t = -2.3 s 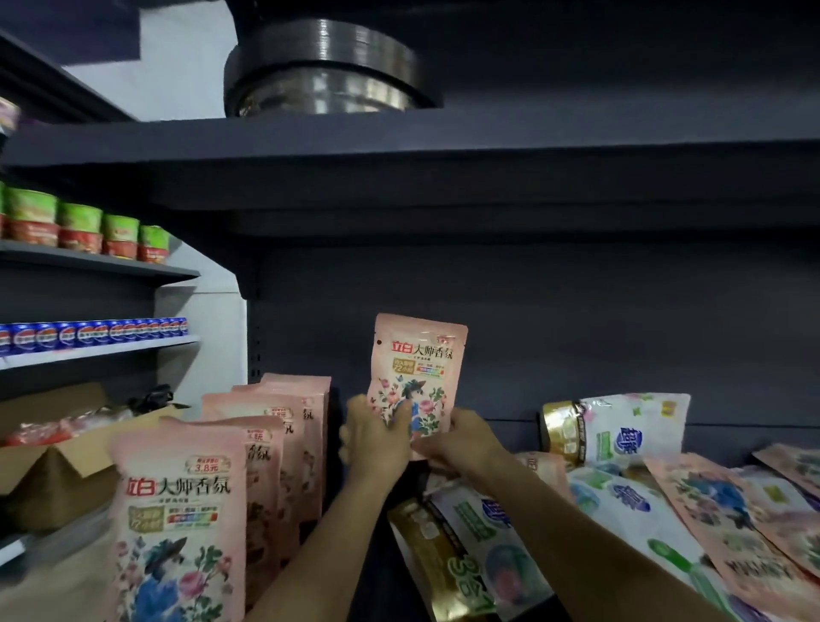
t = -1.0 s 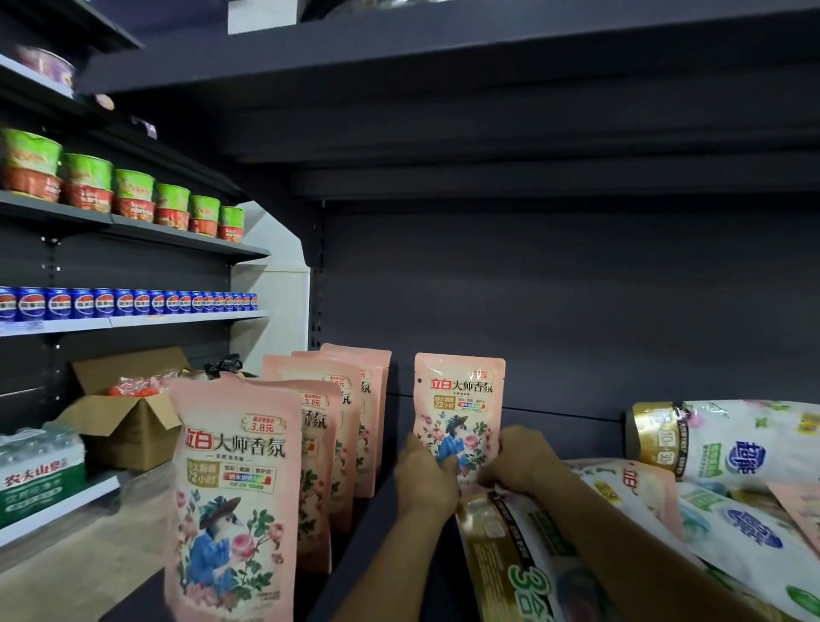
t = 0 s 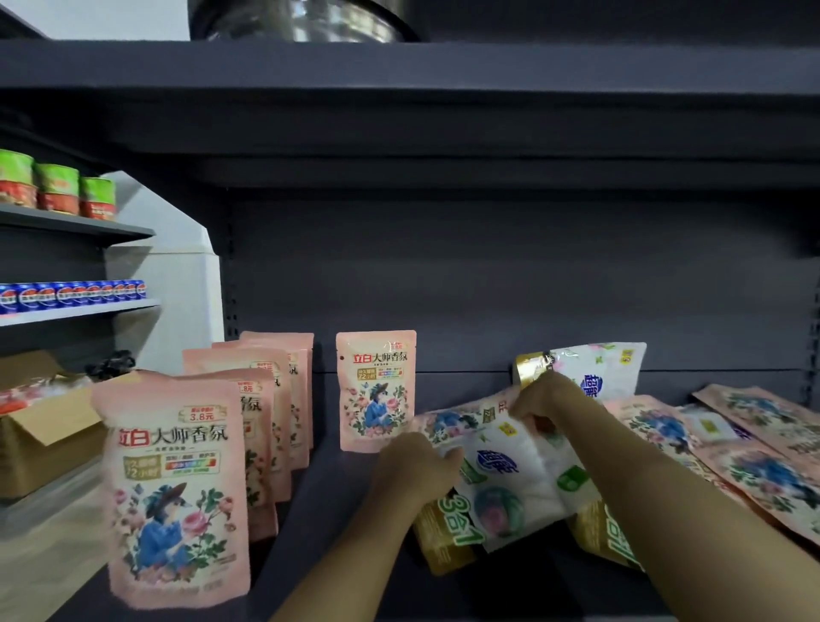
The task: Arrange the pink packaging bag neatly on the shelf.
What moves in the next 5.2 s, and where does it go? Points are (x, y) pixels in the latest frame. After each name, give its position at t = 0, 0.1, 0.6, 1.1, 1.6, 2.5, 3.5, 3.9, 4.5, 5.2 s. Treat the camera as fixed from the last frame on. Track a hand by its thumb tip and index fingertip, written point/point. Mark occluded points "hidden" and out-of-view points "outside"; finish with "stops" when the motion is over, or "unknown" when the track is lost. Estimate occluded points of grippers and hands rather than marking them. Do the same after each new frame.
pink detergent pouch: (468, 421) (472, 405) (554, 321) (468, 385) (413, 392) (381, 400) (376, 398) (367, 399) stops
pink detergent pouch: (766, 485) (766, 485) (766, 485) (766, 485) (766, 485) (766, 485) (766, 485) (766, 485) (766, 485) outside
white and gold laundry pod bag: (502, 490) (506, 488) (575, 466) (519, 471) stops
left hand: (457, 442)/(436, 463) (465, 440)/(442, 456) (524, 427)/(490, 447) (491, 471)/(432, 441) (421, 433)/(378, 391) (386, 446)/(352, 411) (380, 447)/(338, 410) (451, 401)/(409, 370) (759, 491)/(739, 465) outside/(732, 423)
right hand: (515, 410)/(521, 414) (517, 383)/(520, 387) (605, 261)/(604, 259) (490, 298)/(485, 299) (417, 322)/(414, 327) (397, 456)/(409, 430) (404, 442)/(416, 426) (460, 400)/(476, 403) (771, 470)/(771, 466) outside

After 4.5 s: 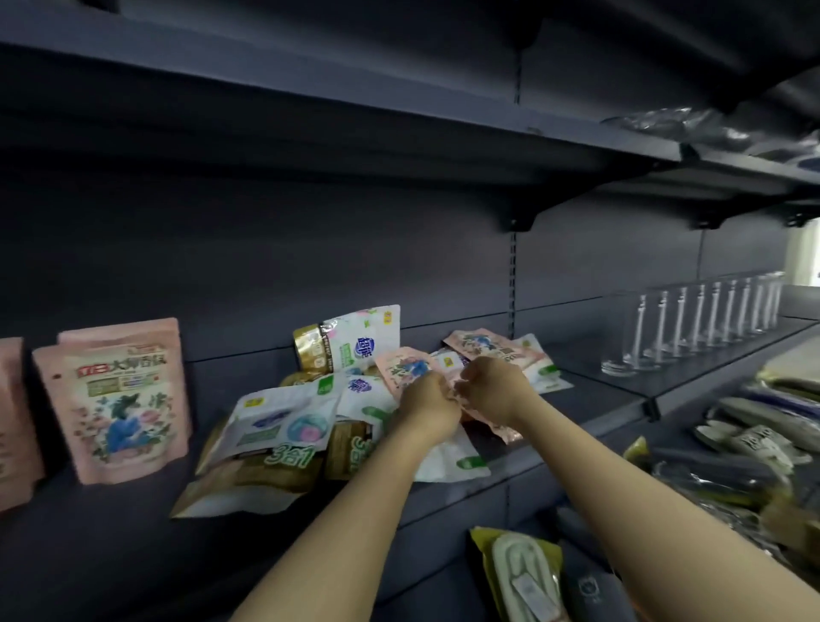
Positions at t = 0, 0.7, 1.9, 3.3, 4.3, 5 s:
pink detergent pouch: (493, 417) (487, 377) (264, 354) (134, 419) (124, 418) (120, 430)
left hand: (453, 399)/(448, 384) (498, 395)/(452, 356) (227, 369)/(215, 345) (110, 476)/(71, 457) (111, 455)/outside (380, 369)/(365, 351)
right hand: (459, 383)/(464, 380) (497, 385)/(515, 363) (269, 372)/(282, 372) (126, 480)/(175, 421) (133, 476)/(182, 404) (397, 362)/(407, 369)

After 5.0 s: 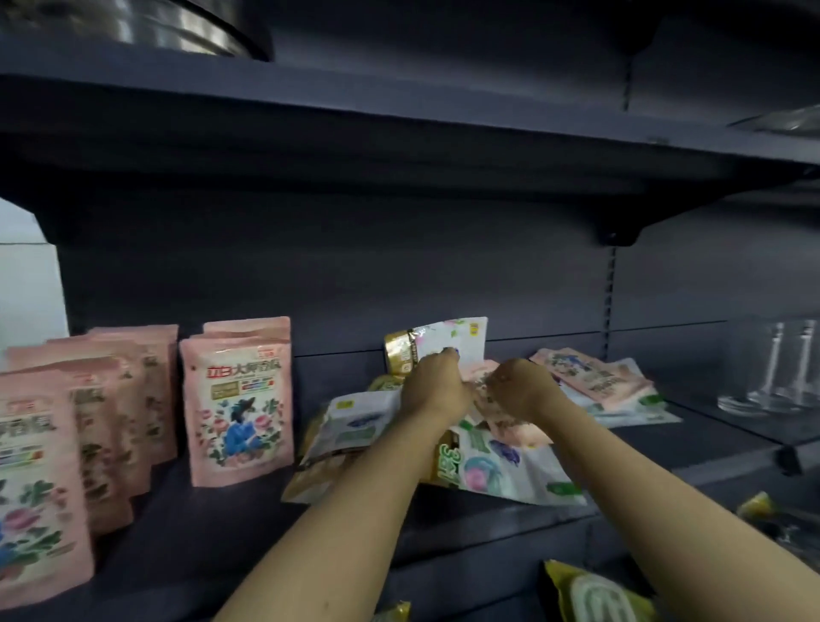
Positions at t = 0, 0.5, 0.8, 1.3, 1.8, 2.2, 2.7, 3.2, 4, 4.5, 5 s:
pink detergent pouch: (502, 410) (518, 409) (521, 405) (503, 363) (379, 375) (278, 388) (260, 406) (237, 421) (242, 424) (236, 428) (236, 428)
left hand: (470, 380)/(455, 361) (498, 383)/(472, 375) (498, 385)/(483, 374) (515, 303)/(507, 278) (352, 320)/(359, 290) (281, 391)/(177, 341) (211, 384)/(211, 363) (210, 447)/(168, 424) (232, 476)/(173, 441) (391, 389)/(360, 352) (592, 359)/(548, 342)
right hand: (487, 375)/(495, 383) (516, 403)/(538, 406) (518, 403)/(545, 400) (516, 359)/(517, 270) (376, 334)/(390, 343) (301, 422)/(303, 405) (245, 451)/(264, 422) (228, 471)/(272, 424) (237, 501)/(296, 405) (398, 404)/(412, 370) (613, 381)/(620, 363)

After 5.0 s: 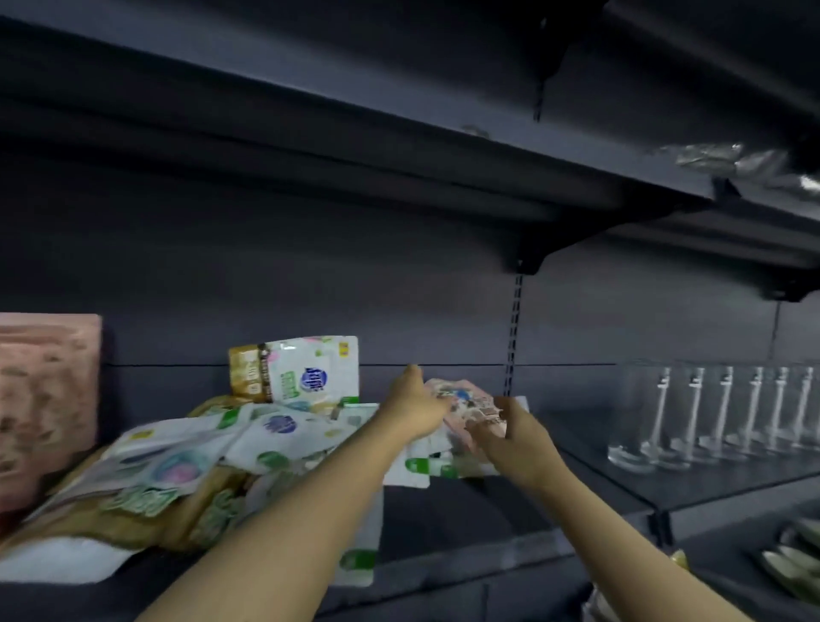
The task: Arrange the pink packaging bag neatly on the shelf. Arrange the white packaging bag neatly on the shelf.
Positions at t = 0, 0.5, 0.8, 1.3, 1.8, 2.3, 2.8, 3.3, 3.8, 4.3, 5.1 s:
pink detergent pouch: (466, 410) (474, 408) (485, 383) (427, 383) (191, 360) outside outside outside outside outside outside
white and gold laundry pod bag: (147, 472) (147, 472) (147, 472) (147, 472) (147, 472) (147, 472) (147, 472) (147, 472) (147, 472) (147, 472) (202, 424)
left hand: (451, 393)/(415, 370) (479, 408)/(459, 408) (468, 393)/(469, 363) (425, 328)/(451, 332) (146, 408)/(143, 389) outside outside outside outside (92, 499)/(91, 443) (235, 466)/(207, 467)
right hand: (472, 421)/(492, 400) (485, 424)/(499, 409) (501, 416)/(501, 405) (422, 384)/(429, 374) (161, 388)/(160, 369) outside outside outside outside (139, 453)/(154, 406) (200, 413)/(200, 425)

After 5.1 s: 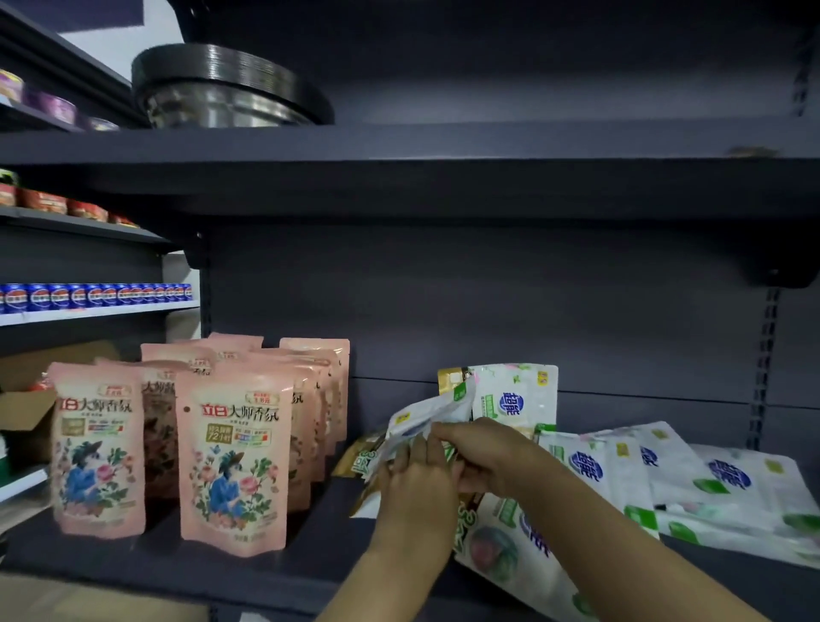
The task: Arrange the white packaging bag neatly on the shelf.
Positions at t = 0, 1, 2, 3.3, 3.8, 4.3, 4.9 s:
white and gold laundry pod bag: (423, 436) (485, 405) (437, 353) (406, 386) (407, 389) (413, 390) (406, 393)
white and gold laundry pod bag: (363, 458) (418, 455) (439, 470) (443, 474) (443, 474) (443, 474) (463, 486)
left hand: (461, 483)/(433, 476) (394, 457)/(402, 436) (404, 440)/(393, 424) (432, 435)/(379, 402) (407, 431)/(364, 400) (411, 429)/(384, 407) (405, 437)/(371, 406)
right hand: (431, 432)/(431, 442) (512, 392)/(510, 396) (455, 368)/(446, 365) (438, 421)/(444, 403) (443, 434)/(451, 436) (447, 442)/(452, 425) (456, 446)/(457, 448)

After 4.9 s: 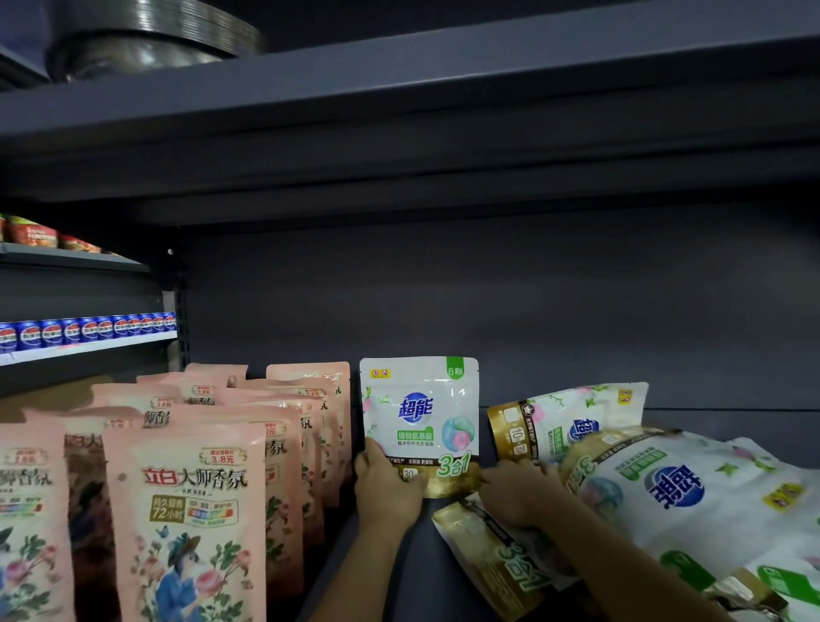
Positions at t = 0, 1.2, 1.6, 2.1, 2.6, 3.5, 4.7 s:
white and gold laundry pod bag: (420, 423) (438, 430) (438, 425) (435, 422) (414, 367) stops
white and gold laundry pod bag: (506, 551) (556, 562) (524, 563) (524, 563) (566, 542) (485, 398) (433, 436)
left hand: (424, 478)/(379, 441) (441, 483)/(386, 440) (427, 483)/(385, 448) (430, 480)/(397, 451) (559, 520)/(495, 507) (457, 413)/(437, 405) (418, 470)/(387, 459)
right hand: (487, 487)/(488, 487) (517, 480)/(513, 484) (479, 470)/(488, 462) (484, 465)/(489, 462) (557, 426)/(551, 438) (591, 451)/(567, 431) (463, 489)/(487, 461)

